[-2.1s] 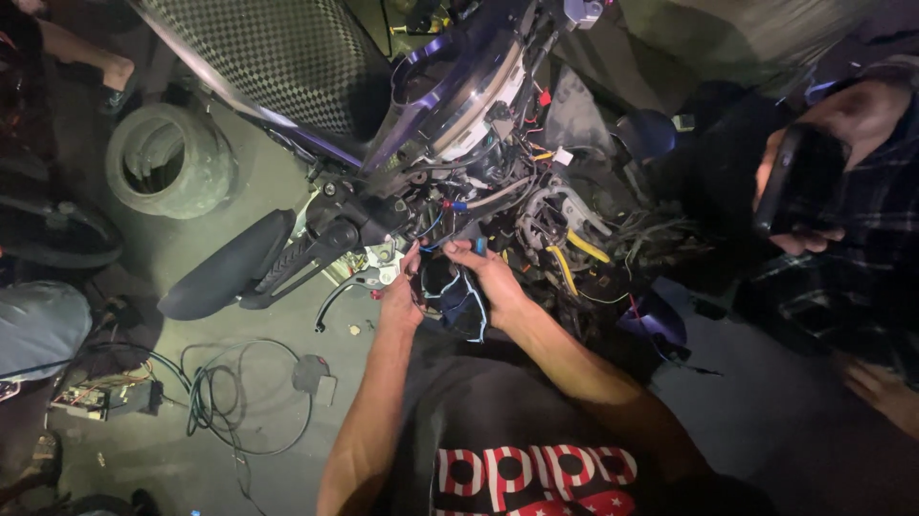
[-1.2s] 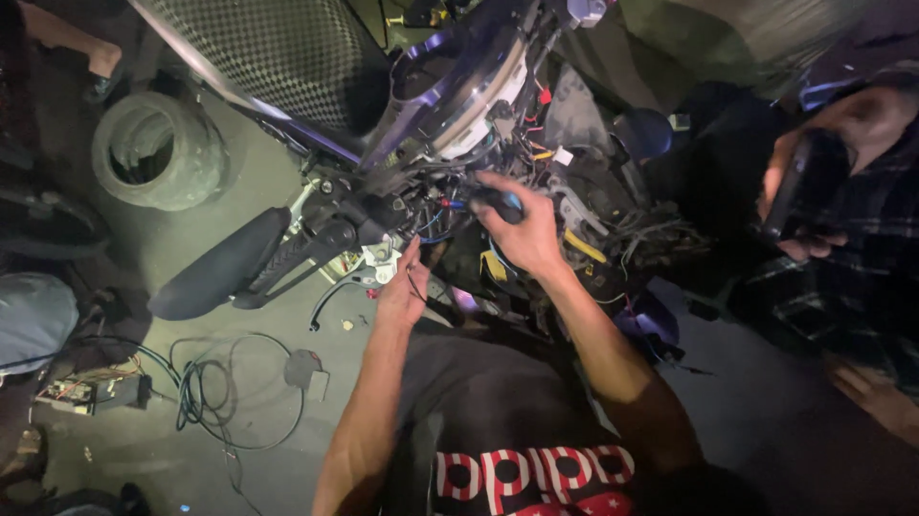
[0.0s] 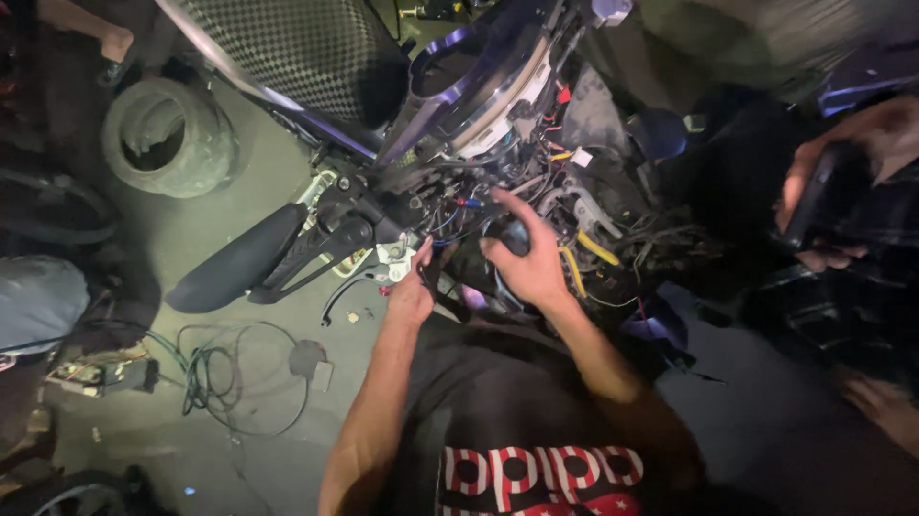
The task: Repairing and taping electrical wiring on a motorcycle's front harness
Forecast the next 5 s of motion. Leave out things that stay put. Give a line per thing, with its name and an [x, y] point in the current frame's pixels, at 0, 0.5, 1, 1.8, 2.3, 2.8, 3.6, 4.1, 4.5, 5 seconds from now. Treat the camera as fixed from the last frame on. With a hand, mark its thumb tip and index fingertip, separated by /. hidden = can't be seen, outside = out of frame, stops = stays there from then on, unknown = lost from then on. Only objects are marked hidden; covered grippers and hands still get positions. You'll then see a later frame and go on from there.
black plastic housing with light blue edge: [508, 261] [466, 287] [469, 290] [468, 278] [469, 279] [469, 280] [472, 281] [475, 279] [513, 262] [523, 228]
thin wire lead with black bulb socket: [427, 272] [425, 266] [429, 270] [432, 258] [432, 258] [432, 258] [435, 260] [431, 260] [434, 247] [444, 245]
left hand: [433, 240]/[441, 230] [437, 237]/[443, 233] [428, 248]/[436, 242] [433, 233]/[436, 230] [431, 238]/[431, 234] [435, 237]/[436, 228] [433, 239]/[432, 236] [429, 243]/[431, 233] [450, 260]/[428, 248] unknown
right hand: [483, 243]/[493, 201] [446, 256]/[450, 245] [458, 252]/[464, 248] [451, 242]/[458, 234] [454, 242]/[459, 231] [454, 242]/[460, 231] [454, 249]/[459, 237] [461, 249]/[464, 243] [513, 220]/[513, 212] [493, 197]/[507, 190]

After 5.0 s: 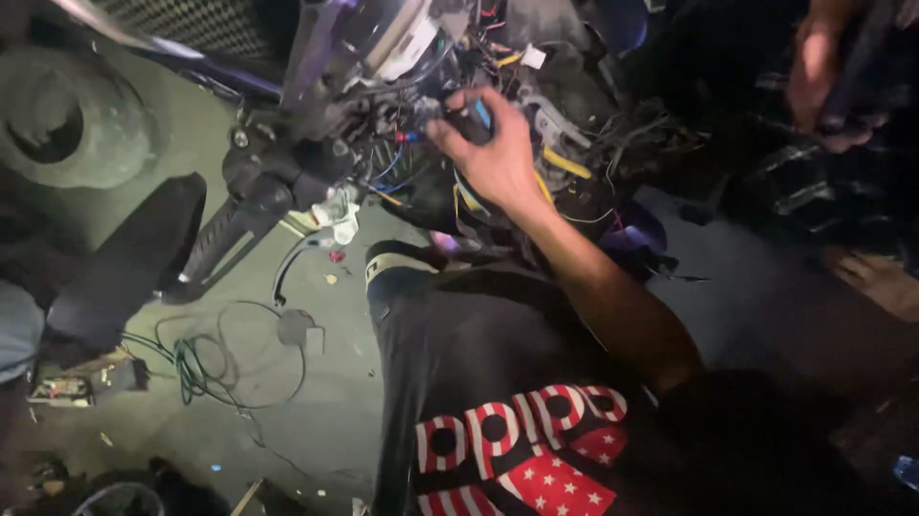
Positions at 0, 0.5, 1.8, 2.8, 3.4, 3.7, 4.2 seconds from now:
black plastic housing with light blue edge: [478, 155] [490, 159] [481, 219] [474, 216] [482, 218] [482, 217] [496, 212]
thin wire lead with black bulb socket: [388, 196] [388, 196] [441, 170] [445, 168] [451, 170] [448, 166] [452, 159]
right hand: [435, 123]/[452, 111] [447, 125]/[460, 115] [457, 178]/[459, 171] [448, 170]/[453, 163] [471, 160]/[460, 156] [455, 165]/[460, 163] [471, 166]/[469, 163]

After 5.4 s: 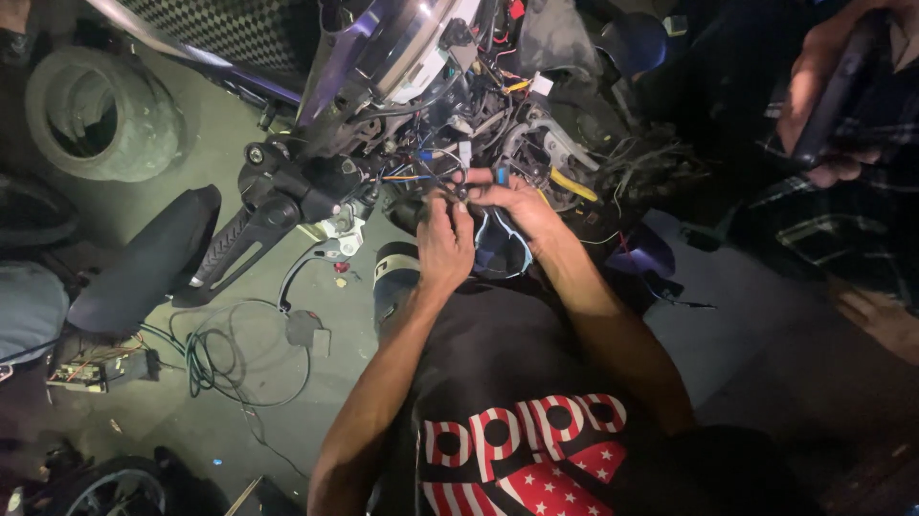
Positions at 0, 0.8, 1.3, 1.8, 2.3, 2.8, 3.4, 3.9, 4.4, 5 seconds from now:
black plastic housing with light blue edge: [497, 236] [491, 238] [486, 239] [492, 237] [479, 239] [487, 232] [500, 244] [479, 255] stops
thin wire lead with black bulb socket: [454, 189] [459, 181] [450, 190] [452, 183] [445, 173] [451, 180] [452, 198] [429, 208] [454, 189] [448, 188]
left hand: [459, 204]/[457, 196] [456, 182]/[454, 183] [451, 189]/[453, 183] [458, 180]/[451, 185] [440, 170]/[439, 176] [455, 176]/[449, 177] [446, 189]/[450, 180] [471, 201]/[456, 192] [455, 184]/[445, 170] [435, 179]/[421, 175]
right hand: [464, 198]/[456, 174] [462, 188]/[464, 192] [459, 183]/[464, 183] [468, 185]/[467, 172] [460, 177]/[461, 172] [455, 197]/[458, 175] [475, 210]/[475, 203] [448, 223]/[447, 202] [463, 200]/[455, 185] [473, 205]/[457, 181]

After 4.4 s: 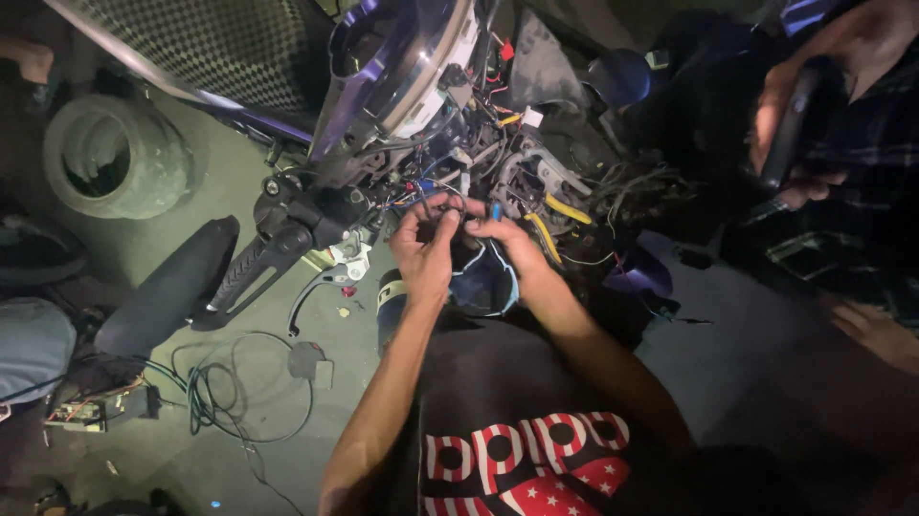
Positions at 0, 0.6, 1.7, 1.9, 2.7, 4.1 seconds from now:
thin wire lead with black bulb socket: [457, 215] [451, 215] [451, 219] [452, 219] [456, 217] [418, 207]
left hand: [457, 210]/[448, 197] [438, 207]/[425, 203] [455, 223]/[407, 204] [447, 218]/[417, 202] [471, 219]/[471, 215] [493, 274]/[479, 259]
right hand: [465, 225]/[457, 211] [475, 229]/[459, 207] [464, 216]/[464, 207] [465, 217]/[465, 206] [475, 225]/[479, 227] [490, 228]/[481, 233]

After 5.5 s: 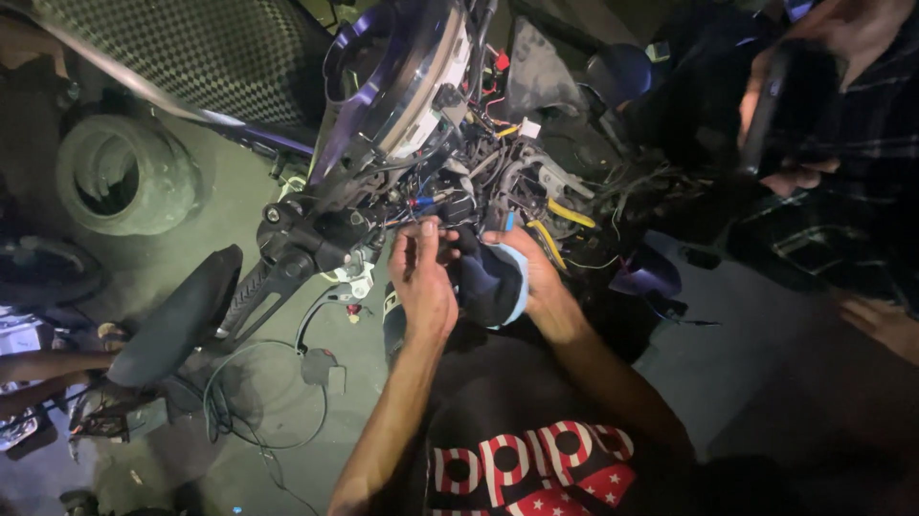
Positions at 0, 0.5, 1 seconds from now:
black plastic housing with light blue edge: [492, 277] [460, 263] [454, 264]
right hand: [474, 225]/[467, 230] [457, 196]/[453, 223] [456, 199]/[451, 218]

